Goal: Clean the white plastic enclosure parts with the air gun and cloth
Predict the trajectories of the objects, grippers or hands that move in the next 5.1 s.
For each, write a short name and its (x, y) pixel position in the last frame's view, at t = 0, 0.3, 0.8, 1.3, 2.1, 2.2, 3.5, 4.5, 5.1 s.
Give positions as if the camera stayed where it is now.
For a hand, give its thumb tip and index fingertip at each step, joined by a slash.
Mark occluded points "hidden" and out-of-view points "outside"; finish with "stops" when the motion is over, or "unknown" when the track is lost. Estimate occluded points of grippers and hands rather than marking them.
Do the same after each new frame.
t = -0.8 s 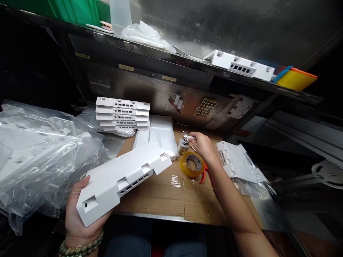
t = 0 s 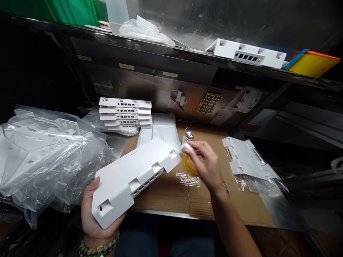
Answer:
white plastic enclosure cover: (134, 176) (138, 179) (141, 181) (152, 177) (154, 179) (153, 179) (154, 177) (164, 185) (172, 188)
small white cloth: (186, 147) (182, 167) (180, 178) (175, 184) (158, 196) (158, 197) (201, 215) (210, 175) (220, 176)
left hand: (102, 180)/(109, 167) (109, 185)/(113, 168) (110, 188)/(117, 170) (119, 180)/(132, 167) (123, 176)/(136, 164) (122, 176)/(135, 164) (117, 173)/(136, 166) unknown
right hand: (188, 148)/(186, 142) (180, 171)/(179, 166) (181, 175)/(180, 169) (174, 182)/(173, 178) (159, 198)/(156, 195) (159, 198)/(157, 194) (203, 220)/(200, 218) (210, 174)/(203, 172) (220, 177)/(214, 172)

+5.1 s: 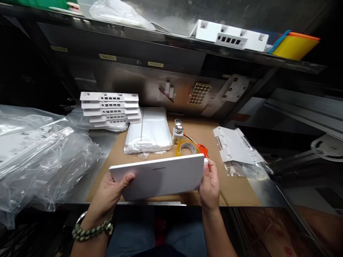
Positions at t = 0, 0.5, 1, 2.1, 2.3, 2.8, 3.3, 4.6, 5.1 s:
white plastic enclosure cover: (160, 178) (163, 175) (187, 193) (153, 162) (141, 166) (131, 174) (134, 192) (146, 196) outside
small white cloth: (206, 163) (205, 162) hidden (140, 208) (189, 179) (191, 179) (187, 149) (177, 148) (188, 152)
left hand: (134, 174)/(134, 168) (141, 187)/(144, 183) (134, 162)/(151, 157) (133, 153)/(130, 139) (110, 155)/(121, 143) (95, 160)/(109, 145) (96, 177)/(96, 157) (120, 189)/(116, 160) (60, 234)/(43, 241)

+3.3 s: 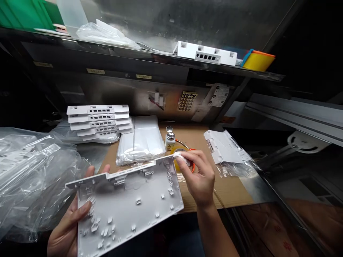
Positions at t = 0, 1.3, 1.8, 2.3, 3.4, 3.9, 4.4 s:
white plastic enclosure cover: (128, 206) (141, 208) outside outside outside outside outside
small white cloth: (178, 156) (170, 156) (182, 158) stops
red air gun: (192, 166) (192, 166) (197, 159) (231, 195) outside outside (161, 244)
left hand: (86, 195)/(86, 173) (113, 204)/(108, 174) outside outside outside outside outside
right hand: (182, 159)/(180, 155) (170, 158)/(169, 156) (200, 162)/(199, 157) (227, 202)/(195, 203) outside outside (161, 244)/(164, 230)

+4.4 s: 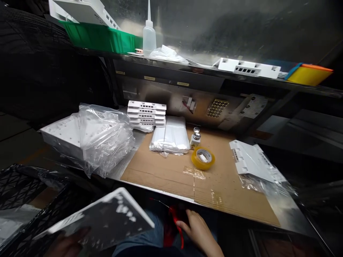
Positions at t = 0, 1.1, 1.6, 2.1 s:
white plastic enclosure cover: (99, 223) (227, 172) (167, 149) (183, 149)
red air gun: (176, 220) (184, 209) (184, 209) hidden
left hand: (96, 220)/(97, 205) (173, 142)/(167, 137) unknown
right hand: (176, 220)/(178, 213) (253, 185)/(244, 180) (192, 146)/(186, 146) (204, 148)/(196, 149)

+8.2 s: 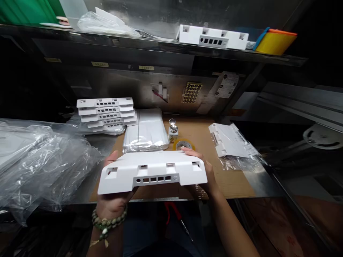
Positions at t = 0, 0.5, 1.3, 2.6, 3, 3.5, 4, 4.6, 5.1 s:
white plastic enclosure cover: (153, 171) (158, 158) (150, 166) (147, 169) (121, 160) (120, 158) (129, 150) (134, 152) (139, 152)
small white cloth: hidden hidden hidden hidden (182, 150) (181, 135) (173, 127) (122, 186) (152, 168)
left hand: (117, 149)/(131, 151) (114, 159)/(130, 144) (89, 180)/(114, 149) (89, 166)/(115, 153) (89, 176)/(97, 149) (92, 171)/(102, 148) (102, 162)/(115, 145) (120, 156)/(132, 138) (115, 162)/(123, 142)
right hand: (186, 165)/(186, 153) (197, 154)/(192, 145) (198, 170)/(188, 159) (188, 187)/(183, 184) (183, 146)/(183, 147) (179, 136)/(181, 134) (174, 126)/(174, 128) (129, 189)/(121, 184) (159, 169)/(154, 165)

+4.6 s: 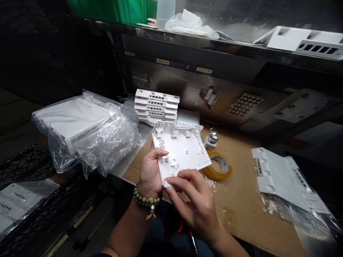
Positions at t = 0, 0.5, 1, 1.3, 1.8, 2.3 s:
white plastic enclosure cover: (180, 151) (182, 153) (168, 159) (165, 159) (166, 174) (180, 181)
small white cloth: (168, 183) (197, 176) (228, 179) (229, 175) (238, 160) (233, 158)
left hand: (169, 152)/(178, 137) (163, 156)/(167, 137) (139, 161)/(144, 136) (141, 162)/(142, 137) (141, 175)/(143, 149) (152, 184)/(156, 160)
right hand: (173, 189)/(168, 181) (203, 180)/(201, 175) (232, 180)/(231, 174) (235, 182)/(233, 176) (243, 166)/(242, 160) (240, 162)/(238, 158)

